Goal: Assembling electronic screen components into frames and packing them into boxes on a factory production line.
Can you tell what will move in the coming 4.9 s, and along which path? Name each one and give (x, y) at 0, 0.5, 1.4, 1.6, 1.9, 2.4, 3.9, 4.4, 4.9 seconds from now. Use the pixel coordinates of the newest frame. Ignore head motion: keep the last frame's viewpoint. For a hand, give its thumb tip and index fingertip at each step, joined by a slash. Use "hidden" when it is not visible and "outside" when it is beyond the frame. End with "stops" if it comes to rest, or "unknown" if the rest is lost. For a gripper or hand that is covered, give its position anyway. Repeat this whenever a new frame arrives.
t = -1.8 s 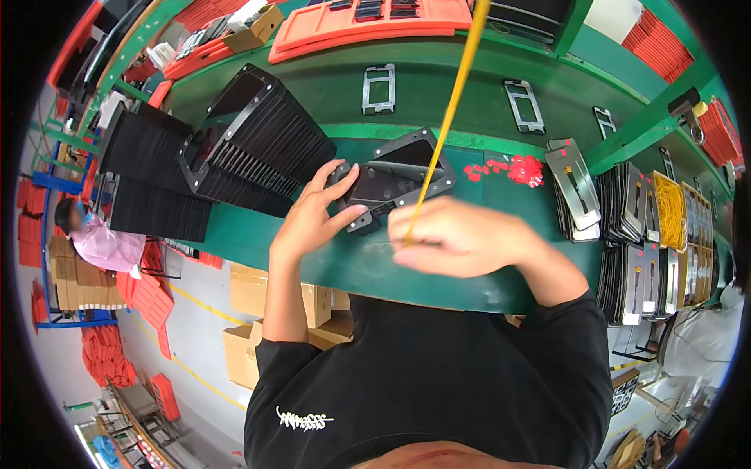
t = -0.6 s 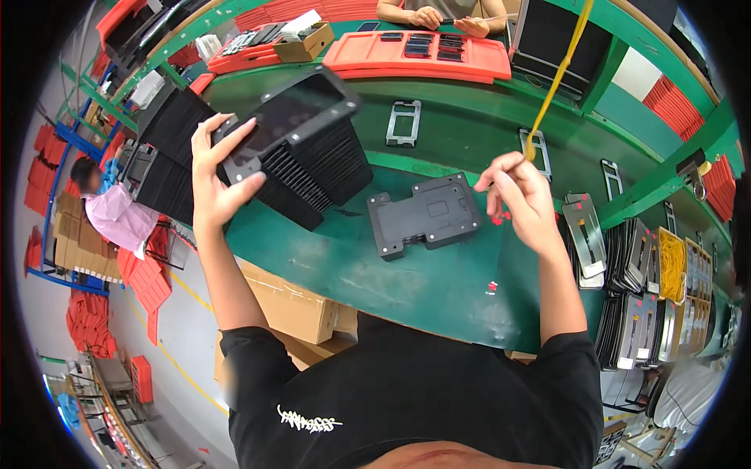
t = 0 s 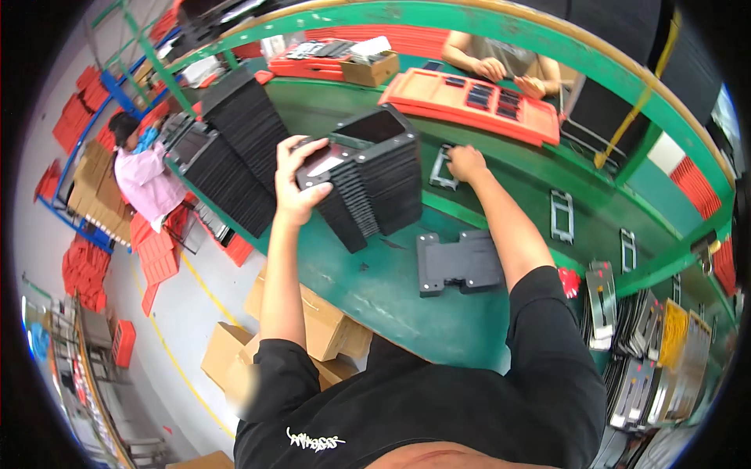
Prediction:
silver phone mid-frame: (446, 168) (460, 186) (448, 256) stops
phone screen with silver back: hidden hidden (600, 287) (604, 286) (523, 294) (492, 320) (481, 244) (475, 251) (488, 249)
left hand: (327, 191)/(318, 143) (321, 188)/(310, 140) (442, 286)/(443, 265) (441, 300)/(449, 282) (483, 328)/(489, 277) (469, 343)/(476, 290) (455, 261)/(459, 214) (452, 267)/(455, 214) (461, 265)/(465, 212)
right hand: (445, 161)/(448, 154) (479, 180)/(489, 183) (531, 267)/(541, 256) (588, 296)/(600, 283) (525, 316)/(531, 295) (499, 313)/(494, 308) (505, 231)/(499, 231) stops

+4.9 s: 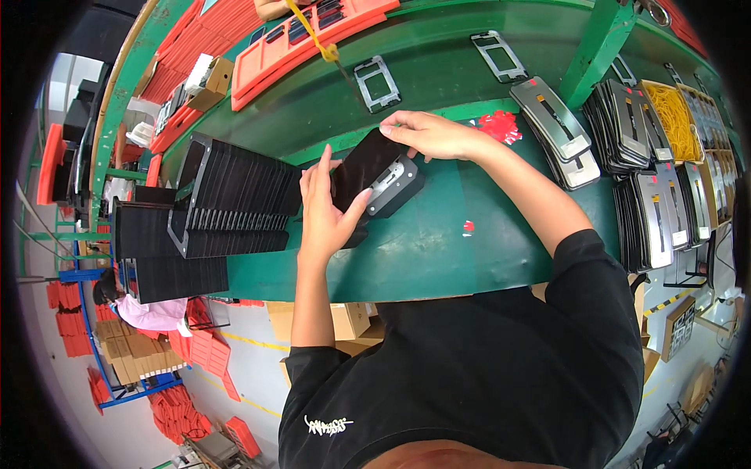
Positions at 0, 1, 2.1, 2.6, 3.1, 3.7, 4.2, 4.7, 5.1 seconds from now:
thin pick tool on a yellow elastic cord: (338, 64) (338, 64) (385, 247) (371, 206) (454, 83) outside stops
black fixture tray: (377, 189) (377, 189) (372, 186) (358, 183) (190, 185) (193, 182) (191, 182) (182, 194) (182, 194)
silver phone mid-frame: (377, 83) (377, 83) (377, 83) (377, 83) (377, 83) (331, 100) (332, 118) (360, 192) (354, 195)
phone screen with silver back: (366, 166) (367, 180) (359, 190) (343, 188) (185, 185) (188, 182) (188, 182) (180, 192) (180, 192)
left hand: (366, 194)/(326, 147) (369, 207)/(326, 156) (356, 243)/(329, 186) (341, 240)/(321, 185) (199, 239)/(169, 205) (199, 230)/(164, 204) (191, 230)/(157, 203) (212, 235)/(169, 244) (353, 236)/(335, 221)
right hand: (381, 134)/(385, 130) (388, 167)/(388, 140) (380, 267)/(396, 251) (351, 225)/(370, 232) (402, 89)/(398, 97) (335, 92)/(335, 87) (350, 106)/(358, 96) (380, 175)/(388, 167) (379, 177)/(387, 171)

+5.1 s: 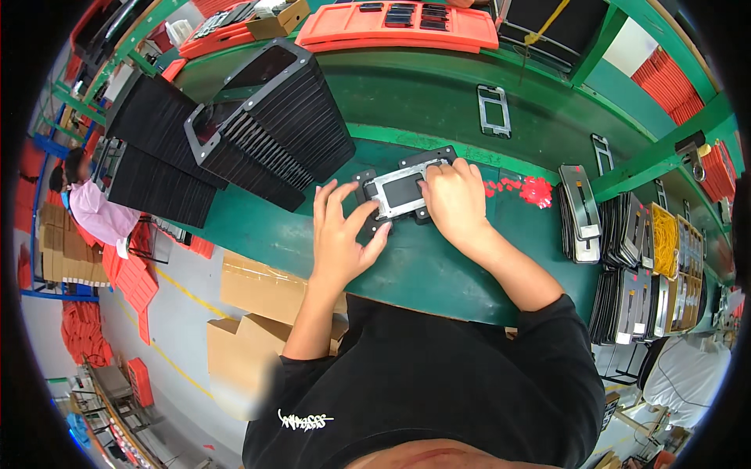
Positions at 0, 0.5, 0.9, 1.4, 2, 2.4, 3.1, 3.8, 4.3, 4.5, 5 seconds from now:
phone screen with silver back: hidden hidden hidden (575, 194) (575, 194) (489, 213) (485, 232) (434, 232) (410, 208) (403, 202) (416, 176)
phone screen with silver back: hidden hidden hidden hidden hidden (503, 221) (546, 239) stops
left hand: (383, 228)/(375, 206) (396, 227)/(375, 197) (398, 224)/(374, 196) (417, 232)/(379, 197) (326, 245)/(335, 224) (467, 265)/(463, 214) (474, 239)/(483, 212) (436, 263)/(427, 208) (364, 210)/(417, 195) (354, 205)/(403, 190) (407, 198)/(403, 151)
right hand: (426, 185)/(436, 183) (420, 190)/(426, 186) (429, 183)/(436, 177) (423, 207)/(427, 197) (577, 221)/(583, 209) (501, 257)/(500, 254) (493, 271)/(523, 226) (488, 234)/(486, 234) (452, 206)/(442, 173) (434, 248)/(402, 226) (456, 149)/(448, 143)

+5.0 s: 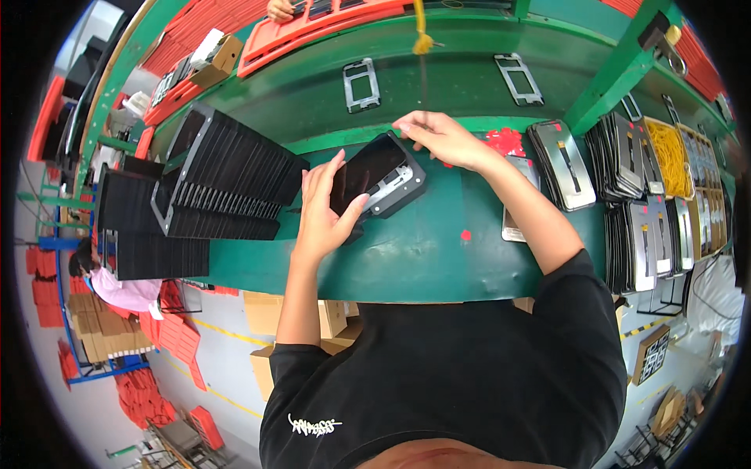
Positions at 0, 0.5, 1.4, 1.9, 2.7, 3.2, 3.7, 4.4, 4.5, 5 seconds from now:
thin pick tool on a yellow elastic cord: (422, 62) (422, 62) (430, 76) (368, 225) (384, 230) (472, 111) (418, 20) stops
black fixture tray: (378, 188) (378, 188) (373, 184) (368, 186) (338, 193) (180, 159) (176, 164) stops
black fixture tray: hidden hidden hidden hidden hidden (367, 190) (367, 190) (350, 190) (355, 191) (380, 197)
silver phone mid-frame: (360, 84) (360, 84) (360, 84) (360, 84) (360, 84) (360, 84) (360, 84) (312, 105) (323, 103) (384, 180)
phone screen with silver back: (365, 172) (376, 171) (372, 182) (364, 186) (337, 193) (179, 155) stops
left hand: (363, 197)/(342, 154) (371, 203)/(353, 153) (343, 223)/(332, 184) (355, 240)/(342, 188) (329, 238)/(322, 183) (177, 216)/(161, 180) (354, 233)/(313, 190) (329, 217)/(327, 190) (332, 219)/(330, 184) (369, 243)/(312, 187)
right hand: (399, 130)/(394, 127) (398, 162)/(396, 136) (419, 102)/(414, 102) (380, 233)/(371, 230) (385, 229)/(384, 231) (452, 113)/(441, 131) (375, 97)/(379, 97) (327, 91)/(327, 84) (343, 92)/(348, 82) (400, 174)/(407, 167)

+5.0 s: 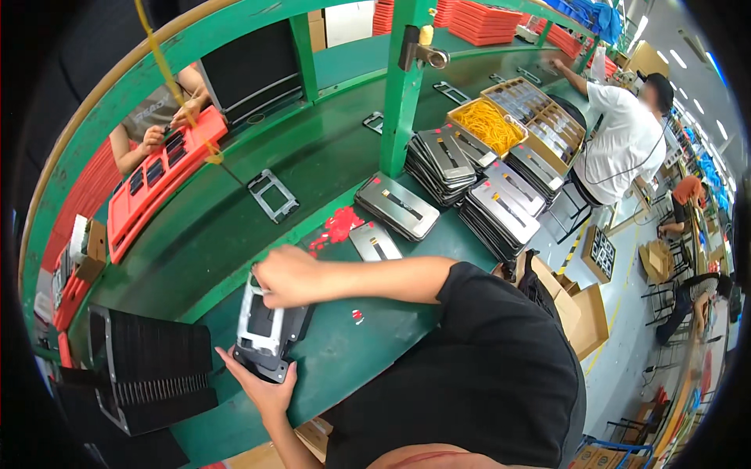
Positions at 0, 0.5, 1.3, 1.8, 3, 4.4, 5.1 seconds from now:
silver phone mid-frame: (263, 314) (265, 339) (280, 316) (280, 316) (280, 316) (280, 316) hidden
phone screen with silver back: (375, 244) (375, 244) (377, 253) (383, 262) (264, 372) (271, 308) (277, 311)
left hand: (290, 367)/(218, 347) (295, 373)/(227, 354) (297, 367)/(248, 346) (306, 387)/(242, 380) (262, 394)/(273, 343) (287, 328)/(232, 303) (289, 339)/(240, 312)
right hand: (276, 300)/(279, 291) (280, 325)/(279, 320) (387, 280)/(380, 250) (407, 282)/(385, 250) (311, 244)/(312, 242) (280, 271)/(260, 261) (290, 293)/(263, 267)

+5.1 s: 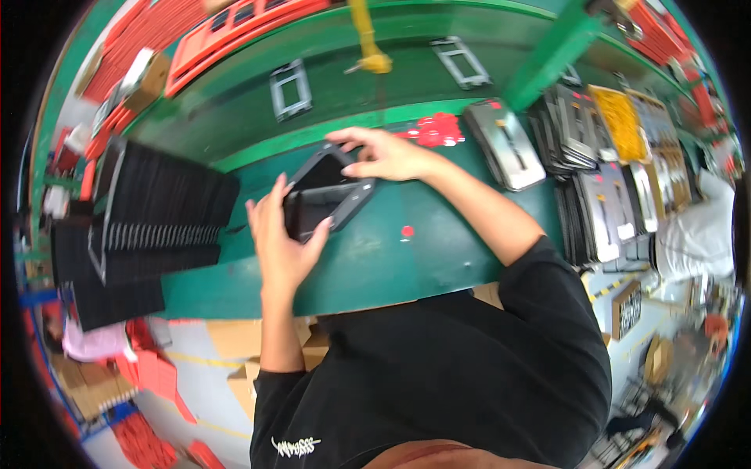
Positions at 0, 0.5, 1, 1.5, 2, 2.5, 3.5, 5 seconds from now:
thin pick tool on a yellow elastic cord: (371, 64) (371, 64) (371, 64) (371, 64) (305, 109) (332, 229) (351, 220) (419, 48)
black fixture tray: (329, 192) (329, 192) (329, 192) (322, 199) (312, 207) (307, 195) (114, 195) (126, 166)
phone screen with silver back: (324, 191) (294, 201) (295, 198) (323, 193) (324, 195) (318, 182) (118, 185) (123, 164)
left hand: (324, 225)/(282, 178) (278, 247)/(261, 210) (271, 243)/(257, 207) (296, 247)/(280, 207) (308, 260)/(282, 214) (300, 248)/(277, 202) (118, 266)/(90, 229) (320, 256)/(252, 201)
right hand: (346, 176)/(329, 138) (336, 188)/(312, 159) (334, 190)/(310, 158) (354, 170)/(331, 145) (272, 88)/(282, 158) (314, 243)/(334, 251) (330, 236)/(355, 249) (311, 70)/(324, 67)

